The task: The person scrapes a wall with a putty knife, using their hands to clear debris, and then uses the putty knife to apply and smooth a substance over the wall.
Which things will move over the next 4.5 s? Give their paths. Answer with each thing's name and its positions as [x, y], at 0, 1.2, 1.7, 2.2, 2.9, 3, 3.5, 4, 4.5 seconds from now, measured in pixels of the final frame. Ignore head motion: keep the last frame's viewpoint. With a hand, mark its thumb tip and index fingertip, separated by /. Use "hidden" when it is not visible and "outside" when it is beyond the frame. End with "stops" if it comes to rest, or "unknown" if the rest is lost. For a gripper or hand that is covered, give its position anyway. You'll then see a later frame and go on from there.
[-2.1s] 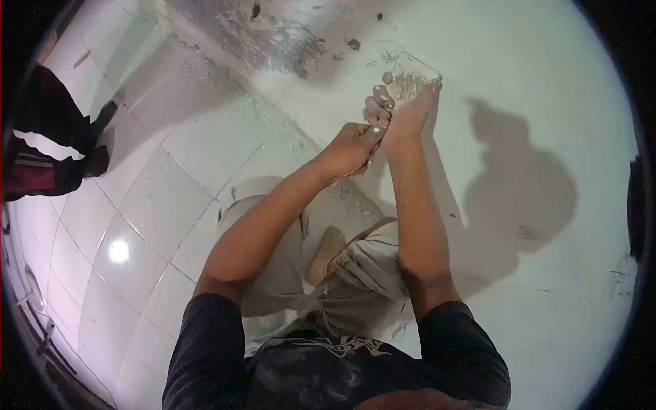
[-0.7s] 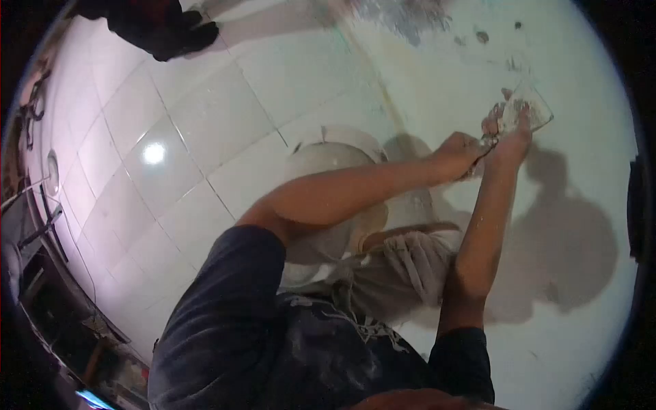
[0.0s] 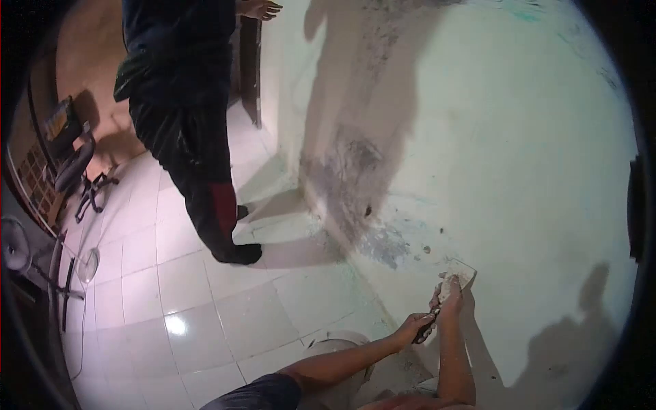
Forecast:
metal putty knife with dark handle: [449, 285] [453, 275] [451, 274] [450, 264] [448, 276] [446, 263] [444, 265] [445, 268] [447, 271]
left hand: [435, 314]/[432, 325] [431, 307]/[425, 325] [429, 303]/[423, 320] [428, 297]/[424, 313] [429, 305]/[424, 322] [429, 295]/[424, 312] [427, 292]/[424, 307] [429, 297]/[424, 312] [429, 297]/[426, 314]
right hand: [457, 274]/[444, 277] [446, 273]/[438, 278] [446, 270]/[437, 275] [442, 260]/[435, 268] [438, 270]/[434, 276] [436, 260]/[433, 267] [433, 255]/[430, 261] [433, 259]/[430, 265] [438, 264]/[434, 270]

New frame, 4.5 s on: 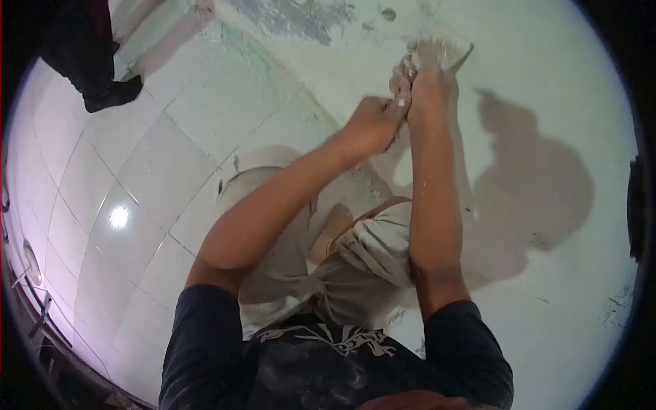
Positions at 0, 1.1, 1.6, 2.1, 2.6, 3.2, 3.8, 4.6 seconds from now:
metal putty knife with dark handle: [441, 57] [427, 36] [415, 54] [408, 48] [417, 46] [413, 52] [409, 57] [406, 46]
left hand: [407, 94]/[401, 123] [397, 77]/[393, 106] [389, 94]/[383, 124] [395, 96]/[392, 128] [400, 99]/[396, 130] [393, 102]/[385, 133] [393, 100]/[391, 130] [387, 88]/[381, 116]
right hand: [423, 42]/[414, 50] [405, 28]/[397, 36] [399, 48]/[388, 57] [395, 45]/[385, 49] [402, 43]/[395, 51] [394, 49]/[388, 54] [396, 55]/[390, 49] [387, 38]/[381, 36]

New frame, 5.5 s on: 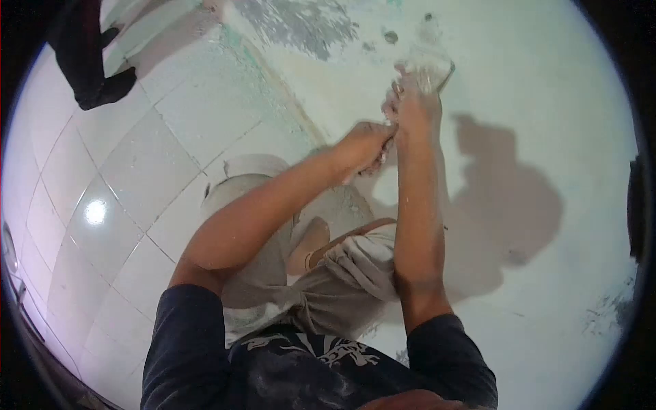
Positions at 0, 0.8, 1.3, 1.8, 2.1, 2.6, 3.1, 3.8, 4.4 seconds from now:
metal putty knife with dark handle: [423, 79] [424, 85] [423, 67] [416, 96] [416, 78] [417, 99] [417, 86] [423, 75] [426, 72]
left hand: [395, 120]/[385, 146] [395, 121]/[387, 147] [395, 114]/[385, 140] [391, 139]/[383, 164] [386, 127]/[380, 152] [388, 137]/[383, 160] [387, 131]/[380, 155] [395, 122]/[388, 150] [395, 115]/[387, 143]
right hand: [405, 72]/[396, 70] [405, 78]/[397, 74] [404, 66]/[397, 61] [398, 94]/[392, 88] [400, 79]/[396, 74] [399, 94]/[394, 95] [400, 88]/[393, 83] [407, 76]/[399, 73] [409, 69]/[401, 65]

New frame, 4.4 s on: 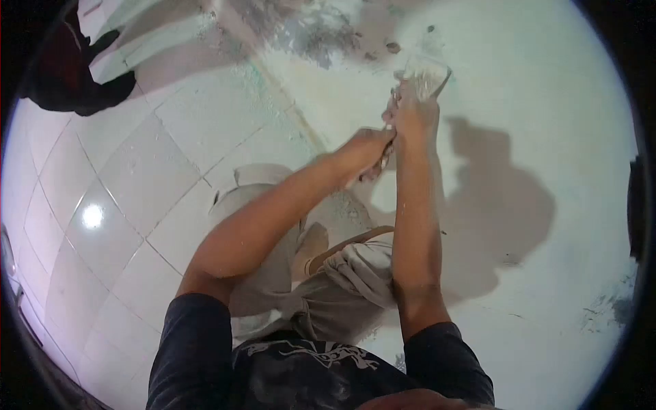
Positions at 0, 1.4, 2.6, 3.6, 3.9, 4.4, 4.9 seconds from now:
metal putty knife with dark handle: [422, 84] [411, 73] [424, 80] [423, 68] [421, 66] [419, 61] [425, 76]
left hand: [393, 126]/[385, 153] [384, 118]/[379, 144] [388, 122]/[383, 150] [393, 108]/[387, 133] [390, 105]/[384, 131] [385, 97]/[382, 125] [392, 113]/[383, 143]
right hand: [406, 82]/[398, 77] [389, 81]/[414, 68] [406, 73]/[396, 70] [403, 70]/[399, 64] [400, 70]/[398, 66] [398, 61]/[396, 59] [404, 66]/[396, 67]

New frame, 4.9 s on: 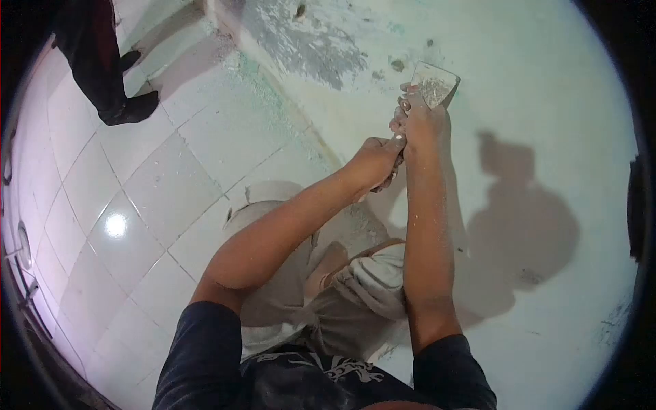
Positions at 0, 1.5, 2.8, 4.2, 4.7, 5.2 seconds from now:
metal putty knife with dark handle: [429, 93] [417, 76] [417, 77] [396, 120] [401, 119] [404, 120]
left hand: [401, 131]/[394, 161] [391, 117]/[385, 145] [390, 118]/[386, 143] [376, 155]/[363, 170] [383, 160]/[376, 176] [386, 161]/[387, 179]
right hand: [410, 86]/[403, 87] [399, 76]/[398, 76] [396, 75]/[394, 77] [381, 120]/[380, 114] [385, 119]/[383, 115] [388, 122]/[386, 118]

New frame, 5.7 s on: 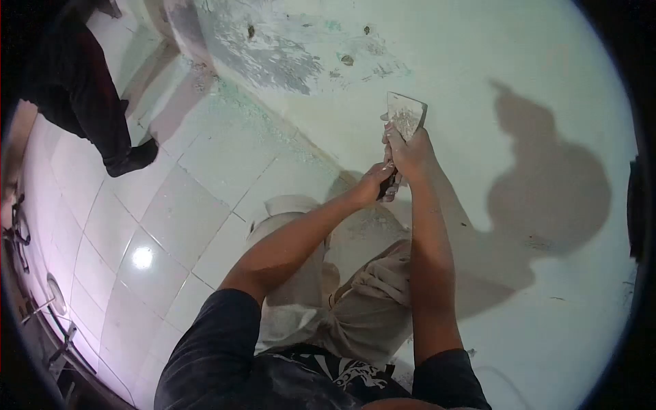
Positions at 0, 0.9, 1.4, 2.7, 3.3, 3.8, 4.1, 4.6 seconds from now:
metal putty knife with dark handle: [404, 122] [350, 120] [348, 127] [386, 86] [384, 91] [387, 86] [388, 90] [391, 72]
left hand: [393, 163]/[399, 177] [345, 170]/[350, 181] [338, 175]/[333, 187] [348, 126]/[343, 146] [347, 127]/[333, 150] [349, 124]/[335, 146] [361, 131]/[352, 154] [369, 119]/[369, 144]
right hand: [392, 128]/[385, 124] [354, 133]/[350, 127] [362, 137]/[352, 134] [377, 78]/[360, 79] [377, 83]/[366, 91] [384, 75]/[371, 88] [379, 84]/[368, 93] [379, 72]/[373, 82]

